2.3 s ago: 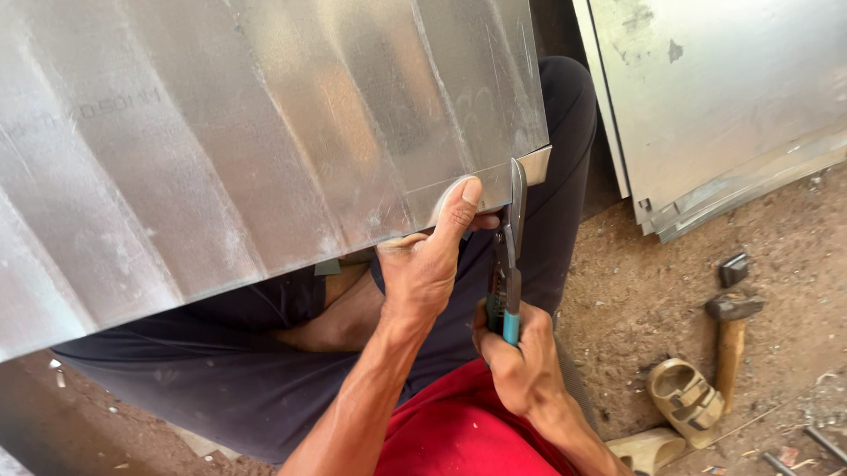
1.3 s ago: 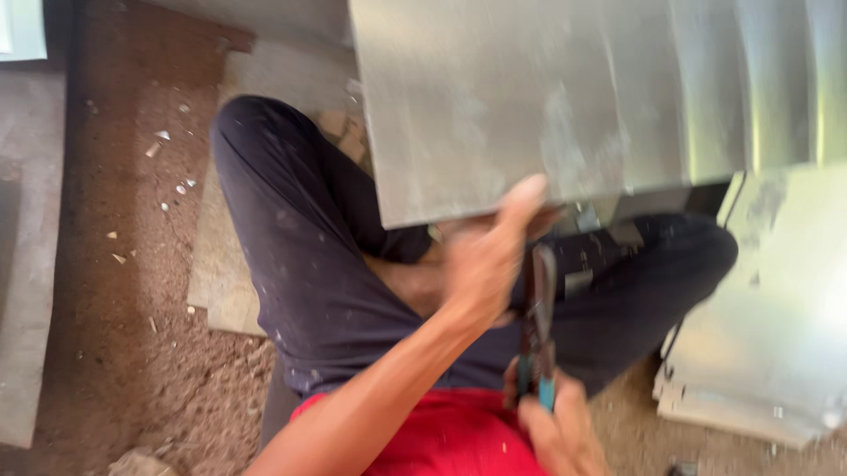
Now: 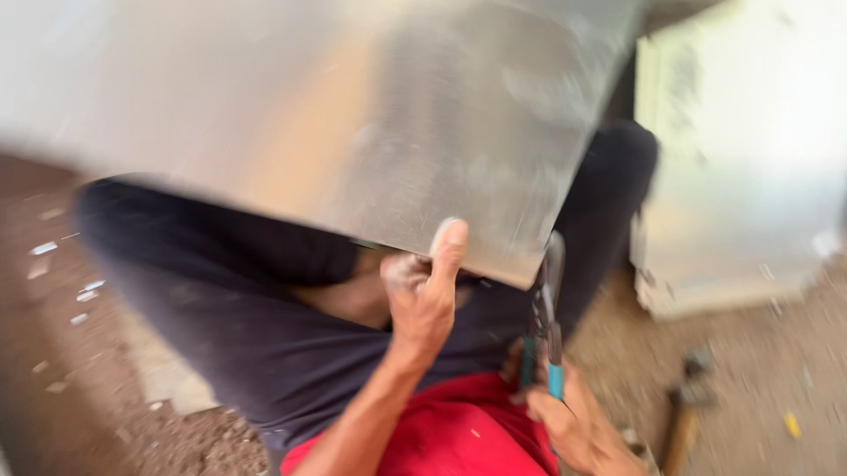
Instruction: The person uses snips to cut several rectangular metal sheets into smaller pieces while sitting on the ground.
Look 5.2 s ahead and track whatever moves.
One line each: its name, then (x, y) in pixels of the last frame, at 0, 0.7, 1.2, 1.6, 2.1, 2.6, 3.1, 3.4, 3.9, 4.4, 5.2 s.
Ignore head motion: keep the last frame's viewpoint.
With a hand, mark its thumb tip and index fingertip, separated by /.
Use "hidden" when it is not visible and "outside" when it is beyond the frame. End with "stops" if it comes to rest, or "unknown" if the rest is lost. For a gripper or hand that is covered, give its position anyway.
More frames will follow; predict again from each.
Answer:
tin snips with teal handles: (547, 324) (572, 297) (573, 327) (508, 315) (437, 300) (441, 298) (586, 327) (592, 296) (561, 311) (563, 328) (563, 328)
rectangular metal sheet with ripples: (344, 106) (378, 121) (327, 93) (492, 63) (500, 70) (498, 79) (368, 110) (394, 108) (365, 88) (297, 9) (731, 150)
left hand: (449, 225)/(450, 262) (573, 227)/(571, 218) (404, 207)/(420, 235) (303, 242)/(311, 248) (361, 252)/(365, 246) (325, 171)/(334, 209) (556, 225)/(560, 223) (587, 228)/(586, 219) (547, 227)/(531, 216) (391, 212)/(403, 204) (592, 235)/(585, 233)
right hand: (533, 399)/(507, 362) (562, 361)/(549, 350) (565, 382)/(554, 378) (522, 382)/(504, 368) (454, 385)/(430, 333) (461, 366)/(463, 366) (559, 386)/(538, 340) (571, 369)/(554, 329) (579, 358)/(586, 338) (598, 223)/(571, 221) (700, 298)/(702, 297)

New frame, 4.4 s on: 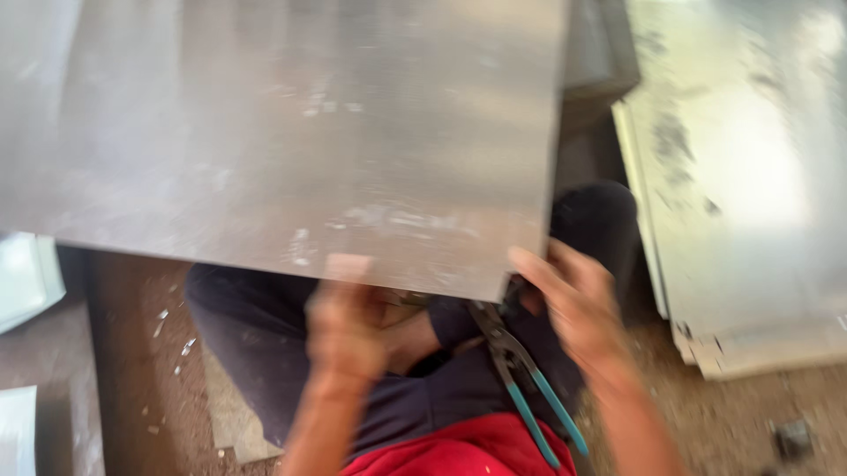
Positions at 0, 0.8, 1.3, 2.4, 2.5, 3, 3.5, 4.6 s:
tin snips with teal handles: (516, 368) (516, 368) (516, 368) (351, 338) (321, 330) (294, 314) (360, 327) (424, 251)
rectangular metal sheet with ripples: (291, 126) (750, 184) (677, 181) stops
rectangular metal sheet with speckled patch: hidden (375, 76) (322, 56) (250, 120) (241, 128) (232, 146) (254, 155) (274, 181)
left hand: (357, 268)/(374, 261) (546, 276)/(548, 276) (182, 109)/(145, 95) (240, 291)/(249, 283) (235, 290)/(243, 279) (222, 291)/(232, 282) (224, 247)/(257, 275) (413, 214)/(415, 207)
right hand: (534, 264)/(523, 265) (732, 340)/(736, 340) (597, 346)/(615, 356) (435, 405)/(399, 356) (402, 402)/(378, 358) (366, 374)/(359, 362) (433, 383)/(428, 371) (445, 344)/(439, 326)

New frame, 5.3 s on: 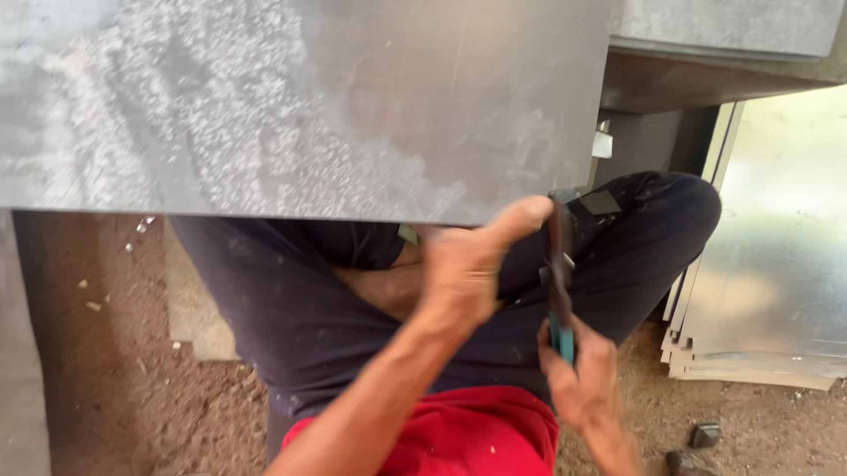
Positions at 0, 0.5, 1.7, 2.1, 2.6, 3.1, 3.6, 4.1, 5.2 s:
tin snips with teal handles: (560, 284) (488, 309) (471, 307) (552, 296) (561, 283) (574, 298) (548, 298) (478, 311) (447, 290)
rectangular metal sheet with speckled patch: (318, 99) (463, 79) (457, 81) (373, 115) (389, 124) (328, 118) (278, 101) (428, 50) (417, 79)
left hand: (524, 203)/(512, 187) (269, 220)/(273, 213) (328, 163)/(352, 207) (545, 212)/(544, 207) (556, 209)/(555, 196) (558, 200)/(529, 216) outside (363, 204)/(371, 208) (270, 163)/(300, 212)
right hand: (547, 348)/(542, 340) (491, 376)/(475, 362) (483, 375)/(477, 362) (529, 375)/(512, 327) (544, 353)/(530, 322) (578, 351)/(572, 339) (539, 359)/(532, 355) (486, 382)/(460, 349) (473, 358)/(471, 353)

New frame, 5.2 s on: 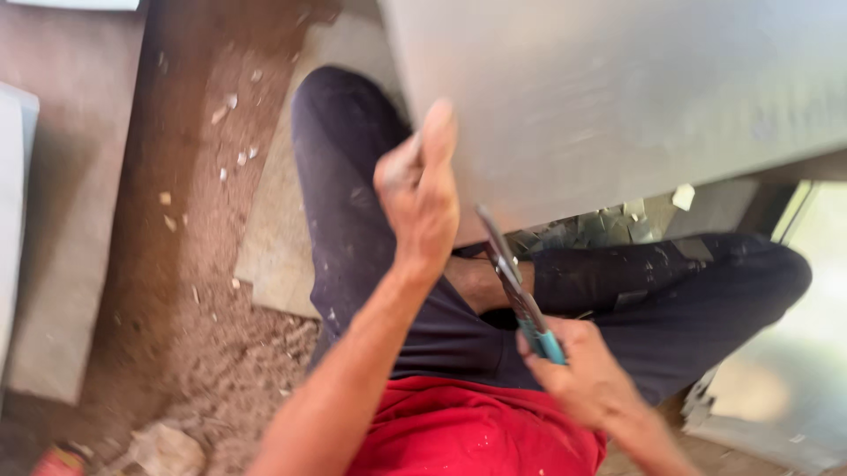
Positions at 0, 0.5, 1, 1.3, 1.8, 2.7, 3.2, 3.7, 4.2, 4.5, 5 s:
tin snips with teal handles: (519, 294) (651, 386) (654, 362) (642, 372) (625, 376) (545, 302) (560, 328) (655, 409) (662, 386) (630, 393) (591, 378)
rectangular metal sheet with speckled patch: (622, 93) (530, 133) (558, 143) (550, 128) (522, 102) (696, 164) (721, 170) (589, 137) (608, 162) (617, 131) (564, 55)
left hand: (442, 126)/(442, 180) (671, 293)/(666, 295) (687, 298)/(682, 293) (688, 285)/(674, 275) (471, 183)/(472, 179) (532, 233)/(531, 229) (577, 146)/(543, 195) (709, 321)/(702, 319) (707, 332)/(698, 322) (682, 308)/(671, 298) (663, 299)/(630, 283)
right hand: (539, 364)/(534, 358) (600, 438)/(585, 381) (602, 420)/(589, 396) (622, 416)/(620, 401) (587, 421)/(576, 415) (536, 387)/(516, 351) (547, 395)/(543, 393) (610, 451)/(593, 395) (610, 432)/(597, 408) (605, 435)/(610, 416) (695, 335)/(669, 318)

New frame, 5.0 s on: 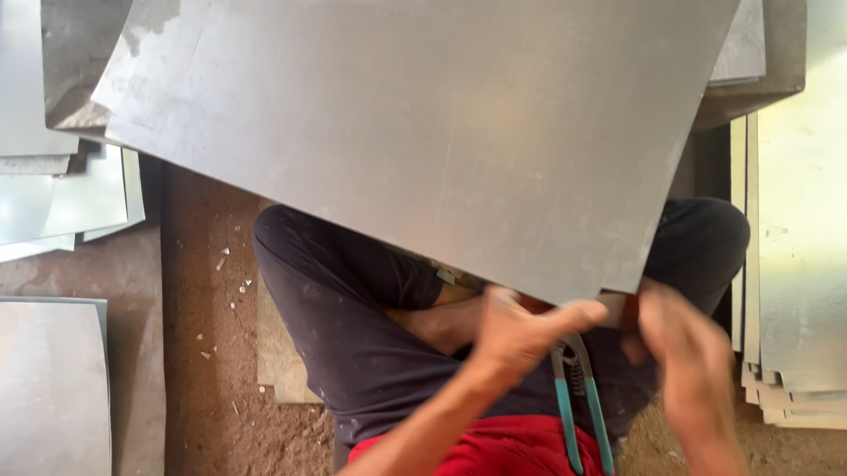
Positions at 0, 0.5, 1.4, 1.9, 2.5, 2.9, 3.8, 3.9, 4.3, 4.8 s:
tin snips with teal handles: (576, 383) (576, 383) (580, 366) (606, 337) (443, 311) (410, 287) (563, 339) (557, 334) (571, 303) (578, 311)
rectangular metal sheet with speckled patch: (423, 112) (678, 173) outside stops
rectangular metal sheet with heavy white stains: hidden (371, 30) (458, 40) (484, 62) (367, 90) (344, 101) (358, 133) (383, 136) (411, 137) (379, 134)
left hand: (573, 292)/(549, 284) (586, 271)/(572, 297) (355, 48)/outside (287, 209)/(270, 202) (346, 243)/(355, 238) (342, 243)/(350, 236) (499, 238)/(509, 236) (534, 232)/(542, 229) (553, 232)/(559, 224) (524, 214)/(522, 214)
right hand: (642, 317)/(625, 305) (777, 439)/(773, 442) (594, 423)/(622, 412) (614, 407)/(608, 387) (488, 389)/(466, 341) (454, 368)/(433, 328) (544, 421)/(537, 362) (537, 411)/(530, 355) (544, 383)/(538, 337) (588, 382)/(593, 365)

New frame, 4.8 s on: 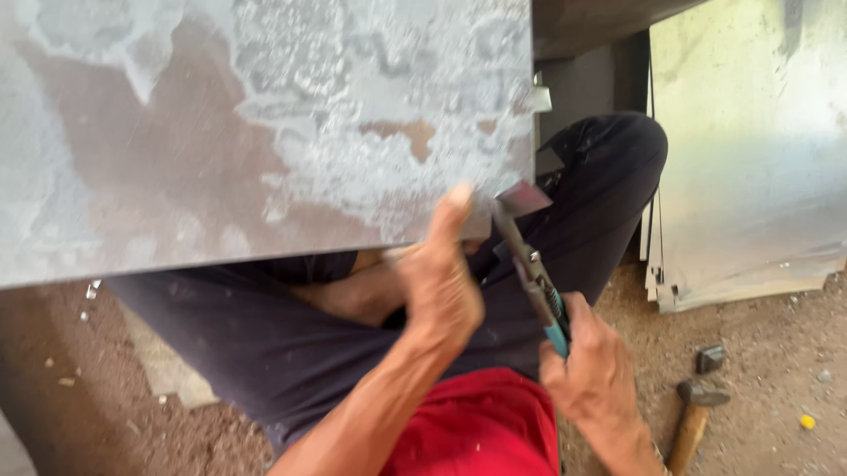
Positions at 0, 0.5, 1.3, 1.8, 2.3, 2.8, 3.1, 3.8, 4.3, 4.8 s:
tin snips with teal handles: (535, 280) (544, 289) (388, 295) (388, 293) (550, 311) (569, 288) (567, 286) (547, 297) (504, 304) (402, 290)
rectangular metal sheet with heavy white stains: (265, 126) (205, 120) (359, 82) (350, 85) (301, 103) (396, 118) (398, 123) (276, 118) (363, 69) (362, 62)
left hand: (468, 195)/(462, 190) (89, 262)/(120, 243) (283, 253)/(287, 243) (248, 218)/(259, 237) (447, 211)/(456, 233) (562, 218)/(561, 210) (565, 221)/(566, 211) (408, 240)/(384, 216) (282, 207)/(315, 221) (288, 244)/(293, 229)
right hand: (550, 342)/(551, 323) (531, 348)/(525, 341) (406, 390)/(380, 333) (403, 367)/(404, 366) (542, 393)/(515, 350) (554, 367)/(533, 320) (550, 358)/(536, 348) (554, 355)/(552, 350) (504, 371)/(491, 360) (412, 386)/(394, 329)

